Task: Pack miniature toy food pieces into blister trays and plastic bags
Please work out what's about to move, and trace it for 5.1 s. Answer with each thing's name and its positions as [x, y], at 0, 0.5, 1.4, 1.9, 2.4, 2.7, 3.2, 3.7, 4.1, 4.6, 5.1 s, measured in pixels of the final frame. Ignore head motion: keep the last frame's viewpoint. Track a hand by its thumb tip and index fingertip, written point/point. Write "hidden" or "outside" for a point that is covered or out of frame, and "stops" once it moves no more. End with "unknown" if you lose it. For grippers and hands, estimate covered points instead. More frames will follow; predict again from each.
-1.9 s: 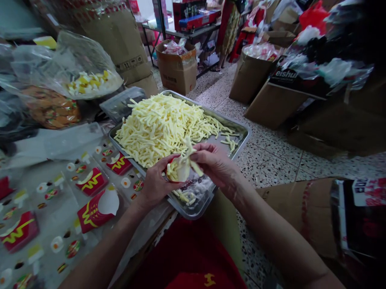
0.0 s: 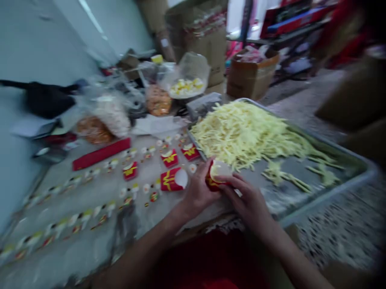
red fry carton: [217, 176] [133, 150] [149, 166] stops
red fry carton: hidden hidden hidden [189, 171] [221, 179] [234, 173] [246, 178] [243, 176] [264, 168] [252, 160] [250, 145]
left hand: [224, 190]/[213, 156] [69, 207]/[66, 202] [161, 184]/[160, 165] [182, 185]/[179, 160] [220, 185]/[225, 159] [232, 179]/[241, 152] [242, 185]/[251, 159] [241, 183]/[247, 159] [264, 178]/[261, 153] [254, 165]/[251, 140] [258, 155]/[252, 127]
right hand: [221, 184]/[214, 178] [134, 151]/[134, 152] [173, 173]/[176, 177] [191, 177]/[193, 179] [288, 161]/[275, 162] [277, 160]/[273, 164] [284, 163]/[280, 162] [283, 164]/[279, 164] [277, 157]/[278, 160] [259, 156]/[258, 163] [270, 142]/[264, 136]

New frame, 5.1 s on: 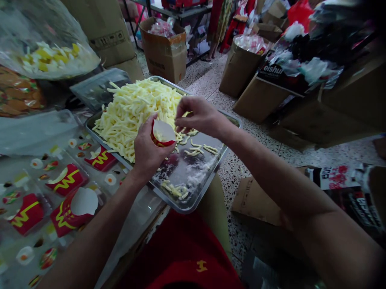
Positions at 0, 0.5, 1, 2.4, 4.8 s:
red fry carton: [163, 134] [153, 145] [175, 168] [178, 156] outside
left hand: [174, 142]/[157, 114] [166, 154]/[151, 126] [177, 174]/[173, 153] [186, 165]/[179, 140] outside
right hand: [178, 126]/[171, 121] [193, 142]/[191, 143] [189, 156]/[188, 156] [214, 144]/[214, 142] outside

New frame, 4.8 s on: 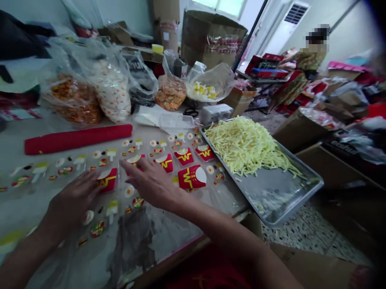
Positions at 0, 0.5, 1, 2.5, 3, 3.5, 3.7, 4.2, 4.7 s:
red fry carton: hidden hidden [242, 174] [259, 176] [259, 175] [265, 183] [262, 183] [278, 199] [271, 190]
short stack of red fry cartons: [192, 177] [192, 176] [184, 173] stops
left hand: [100, 188]/[105, 176] [199, 181]/[198, 165] [240, 179]/[238, 159] [264, 184]/[261, 162] [265, 184]/[260, 161] [267, 190]/[267, 168] [264, 190]/[263, 168] [278, 202]/[284, 184] [270, 198]/[278, 176]
right hand: [132, 179]/[124, 166] [198, 178]/[195, 180] [258, 173]/[258, 179] [289, 171]/[282, 169] [291, 187]/[287, 181] [282, 189]/[278, 187] [297, 185]/[292, 183] [289, 199]/[284, 200] [277, 183]/[270, 170]

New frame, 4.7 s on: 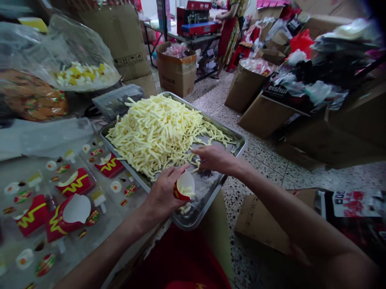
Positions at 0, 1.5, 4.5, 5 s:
red fry carton: [184, 187] [184, 165] hidden outside
left hand: [187, 196]/[189, 165] [194, 172]/[186, 148] unknown
right hand: [201, 167]/[192, 155] [200, 154]/[197, 151] [83, 241]/[82, 240] [66, 219]/[76, 214]

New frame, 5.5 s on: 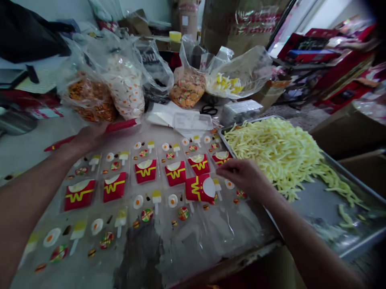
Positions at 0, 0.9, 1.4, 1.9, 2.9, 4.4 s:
red fry carton: hidden hidden hidden [281, 215] [292, 205] [299, 175]
short stack of red fry cartons: [200, 189] [226, 183] [246, 190] [234, 177] stops
long stack of red fry cartons: [93, 134] [171, 117] [239, 139] stops
left hand: [110, 134]/[110, 127] [183, 101]/[175, 108] [249, 199]/[281, 183] [267, 217]/[312, 200] [285, 210]/[314, 187] [303, 190]/[312, 159]
right hand: [218, 171]/[218, 173] [233, 188]/[231, 195] [256, 194]/[255, 201] [280, 220]/[280, 223] [323, 222]/[309, 206] [316, 193]/[314, 186]

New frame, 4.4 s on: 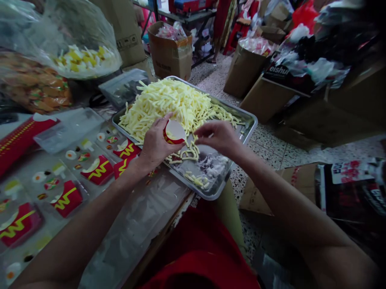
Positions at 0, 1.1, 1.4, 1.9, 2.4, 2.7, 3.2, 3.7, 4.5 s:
red fry carton: [174, 133] [168, 156] [190, 146] [185, 127] [162, 134] [178, 150] [182, 154] [137, 168] [91, 217]
left hand: [183, 144]/[174, 113] [171, 163]/[168, 135] [194, 155]/[196, 135] [192, 133]/[187, 106] [172, 145]/[162, 113] [182, 160]/[179, 130] [186, 159]/[179, 131] [151, 177]/[130, 141] [93, 231]/[98, 192]
right hand: [192, 140]/[191, 135] [200, 158]/[199, 160] [196, 142]/[194, 148] [186, 123]/[181, 114] [194, 142]/[198, 142] [207, 146]/[209, 148] [186, 152]/[185, 157] [140, 167]/[140, 168] [103, 220]/[99, 224]

